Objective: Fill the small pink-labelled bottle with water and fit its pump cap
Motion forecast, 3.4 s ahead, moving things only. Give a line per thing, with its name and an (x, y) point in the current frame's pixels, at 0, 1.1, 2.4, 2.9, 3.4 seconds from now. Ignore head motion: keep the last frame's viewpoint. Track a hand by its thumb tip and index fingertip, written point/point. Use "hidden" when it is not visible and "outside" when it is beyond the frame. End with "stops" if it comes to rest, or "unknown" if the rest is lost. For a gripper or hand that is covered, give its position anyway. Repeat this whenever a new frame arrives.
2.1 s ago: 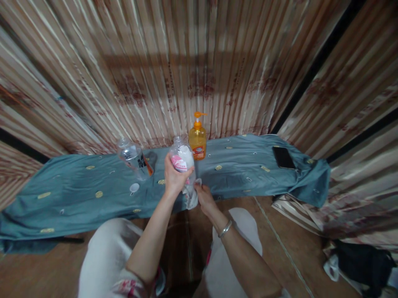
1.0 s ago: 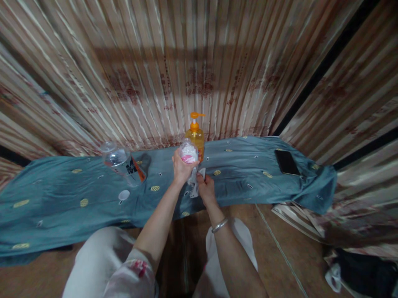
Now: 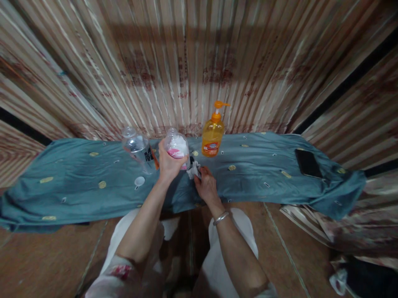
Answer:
small pink-labelled bottle: (177, 147) (164, 166) (173, 169) stops
crumpled white cloth: (195, 171) (191, 183) stops
black pump cap: (192, 160) (184, 155) (171, 155) stops
left hand: (187, 156)/(168, 139) (172, 174)/(158, 157) (178, 179)/(173, 164) (179, 179)/(172, 159) (179, 178)/(172, 159)
right hand: (196, 176)/(195, 169) (182, 152)/(183, 153) (177, 160)/(170, 156) (166, 165)/(172, 149) (168, 161)/(178, 155)

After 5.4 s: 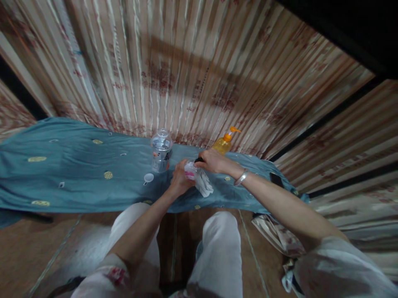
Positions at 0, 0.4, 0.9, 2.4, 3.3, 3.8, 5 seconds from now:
small pink-labelled bottle: hidden (189, 170) (190, 164) (219, 162) (214, 168) stops
black pump cap: (199, 161) (197, 157) (195, 153) (227, 151) stops
white screw cap: (149, 177) (149, 177) (149, 177) (149, 177) (148, 178) (150, 178) (166, 133)
right hand: (194, 165)/(201, 164) (190, 162)/(199, 162) (184, 169)/(191, 159) (217, 164)/(219, 155) (200, 188)/(203, 176) (181, 196)/(181, 187) (166, 137)/(159, 132)

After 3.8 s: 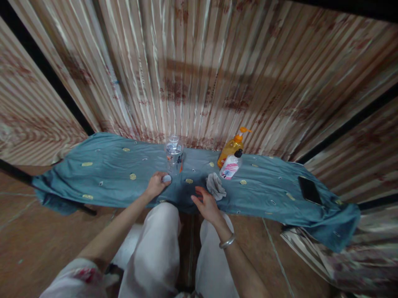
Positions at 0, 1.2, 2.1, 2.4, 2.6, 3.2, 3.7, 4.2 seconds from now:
white screw cap: (167, 179) (177, 137) (177, 140) (177, 141) (178, 142) hidden hidden (175, 138)
left hand: (169, 181)/(169, 177) (182, 153)/(168, 138) (185, 155)/(171, 139) (185, 156)/(172, 139) (186, 155)/(172, 139) (186, 156)/(171, 139) (184, 155)/(167, 137) (183, 155)/(163, 137)
right hand: (192, 196)/(193, 187) (177, 141)/(171, 137) (170, 141)/(179, 137) (179, 144)/(176, 140) (178, 144)/(177, 139) (176, 145)/(177, 140) (168, 141)/(177, 138) (206, 171)/(211, 163)

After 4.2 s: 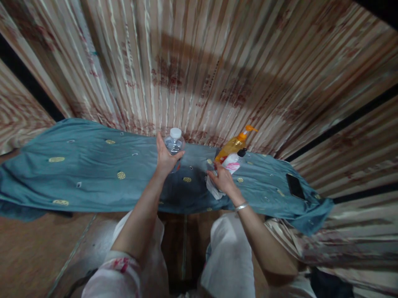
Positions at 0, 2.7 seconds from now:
left hand: (183, 153)/(160, 131) (222, 220)/(216, 199)

